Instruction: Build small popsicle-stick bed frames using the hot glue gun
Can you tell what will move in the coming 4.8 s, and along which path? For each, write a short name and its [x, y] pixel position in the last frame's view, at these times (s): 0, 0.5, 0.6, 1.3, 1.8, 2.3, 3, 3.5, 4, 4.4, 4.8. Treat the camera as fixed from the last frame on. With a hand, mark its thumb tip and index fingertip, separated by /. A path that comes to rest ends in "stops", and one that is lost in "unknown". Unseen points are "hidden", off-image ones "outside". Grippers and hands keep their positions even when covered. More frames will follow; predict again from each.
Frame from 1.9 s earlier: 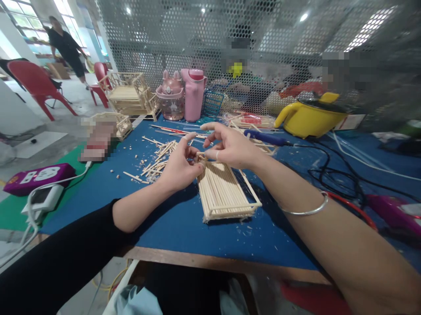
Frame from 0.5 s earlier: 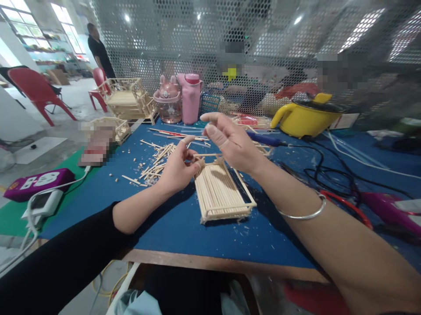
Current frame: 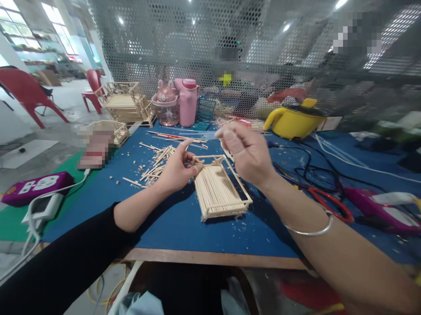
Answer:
left hand: [202, 167]/[194, 141] [202, 166]/[195, 141] [202, 166]/[194, 141] [199, 167]/[196, 143] [199, 170]/[190, 137] [190, 149]/[185, 135] [152, 131]/[153, 132] [167, 141]/[165, 138] [173, 140]/[173, 153] [176, 138]/[180, 152] [167, 148]/[183, 152]
right hand: [224, 134]/[216, 140] [207, 159]/[194, 146] [206, 158]/[195, 146] [205, 159]/[195, 146] [205, 160]/[196, 145] [202, 158]/[195, 145] [274, 112]/[254, 122] [268, 219]/[277, 219] [276, 219]/[269, 216] [243, 218]/[250, 205] [246, 194]/[242, 185]

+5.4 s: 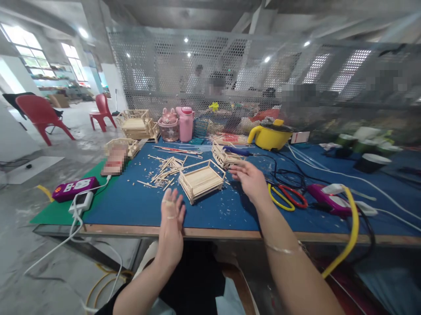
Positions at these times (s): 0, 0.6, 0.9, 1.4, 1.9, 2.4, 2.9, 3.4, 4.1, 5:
small wooden stick bed frame with slatted base and open rails: [201, 180] [201, 180] [201, 180] [201, 180] [198, 171] [197, 168] [199, 169] [199, 169] [200, 170] [202, 167]
left hand: [169, 199]/[168, 186] [205, 199]/[210, 202] [171, 185]/[175, 189] [167, 185]/[170, 188] [183, 181]/[181, 164] [174, 155]/[171, 147] [189, 157]/[187, 150] [190, 158]/[189, 152] [194, 164]/[188, 149] [196, 177]/[193, 147]
right hand: [231, 172]/[229, 162] [221, 210]/[219, 191] [216, 214]/[218, 187] [209, 208]/[216, 187] [213, 182]/[206, 173] [218, 175]/[211, 169] [213, 174]/[210, 172] [211, 173]/[209, 172] [218, 174]/[212, 165] [210, 175]/[216, 174]

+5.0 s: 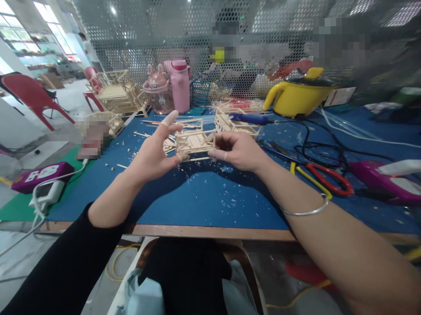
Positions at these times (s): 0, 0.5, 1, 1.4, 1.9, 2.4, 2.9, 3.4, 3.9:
small wooden stick bed frame with slatted base and open rails: [195, 144] [193, 144] [191, 142] [193, 138] [193, 139] [191, 135] [195, 138] stops
left hand: [188, 159]/[180, 113] [184, 113]/[185, 83] [166, 111]/[148, 76] [197, 148]/[193, 140] [196, 146]/[194, 144] [172, 128]/[162, 116] [185, 141]/[169, 120] [186, 144]/[172, 120] [184, 139]/[168, 118]
right hand: [208, 154]/[217, 153] [209, 152]/[217, 151] [208, 150]/[213, 149] [205, 148]/[212, 148] [203, 148]/[209, 147] [206, 143]/[216, 146] [213, 142]/[215, 145] [211, 141]/[217, 146] [208, 142]/[211, 139]

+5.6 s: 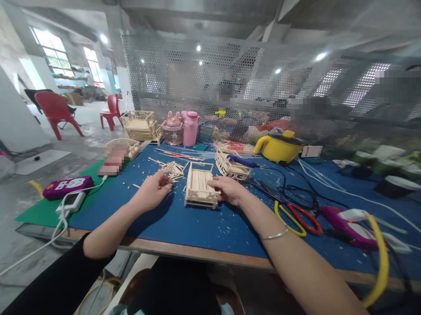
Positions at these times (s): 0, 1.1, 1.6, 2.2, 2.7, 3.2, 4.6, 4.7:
small wooden stick bed frame with slatted base and open rails: [201, 186] [204, 168] [180, 169] [205, 188] [201, 181] stops
left hand: [171, 184]/[174, 171] [216, 195]/[195, 177] [172, 178]/[172, 180] [198, 177]/[198, 169] [187, 168]/[182, 149] [187, 168]/[185, 150] [203, 134]/[207, 136] [203, 110]/[206, 110]
right hand: [205, 183]/[210, 184] [211, 176]/[209, 168] [216, 195]/[208, 190] [223, 214]/[208, 190] [215, 207]/[216, 194] [216, 202]/[219, 195] [213, 183]/[214, 185] [213, 183]/[215, 185]

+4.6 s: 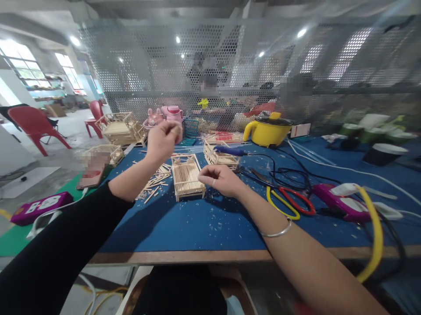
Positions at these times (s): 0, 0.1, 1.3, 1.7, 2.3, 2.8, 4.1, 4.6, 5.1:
left hand: [180, 128]/[184, 130] [172, 101]/[175, 100] [195, 173]/[198, 176] [186, 148]/[188, 155] [200, 223]/[197, 225] [213, 287]/[225, 254] [165, 237]/[168, 209] [179, 247]/[166, 202] [181, 239]/[165, 205]
right hand: [197, 180]/[200, 181] [197, 180]/[200, 181] [212, 182]/[204, 172] [201, 179]/[200, 177] [222, 177]/[214, 180] [264, 233]/[259, 237] [210, 213]/[202, 205] [180, 250]/[173, 255] [190, 228]/[192, 236]

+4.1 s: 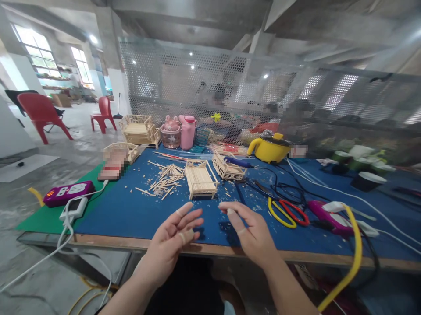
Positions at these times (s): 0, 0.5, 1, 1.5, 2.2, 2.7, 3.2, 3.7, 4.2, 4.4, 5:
left hand: [194, 226]/[191, 205] [206, 235]/[190, 199] [204, 230]/[189, 201] [196, 219]/[196, 201] [178, 228]/[191, 202] [190, 207]/[204, 206] [168, 196]/[169, 191] [207, 215]/[195, 188] [162, 171]/[161, 175] [175, 183]/[177, 184] [179, 181]/[178, 186]
right hand: [228, 212]/[220, 204] [210, 236]/[202, 240] [214, 221]/[213, 229] [204, 231]/[193, 209] [193, 237]/[176, 234] [200, 219]/[218, 195] [203, 214]/[215, 194] [227, 227]/[201, 202] [230, 184]/[232, 168] [218, 169]/[216, 165] [225, 170]/[220, 171]

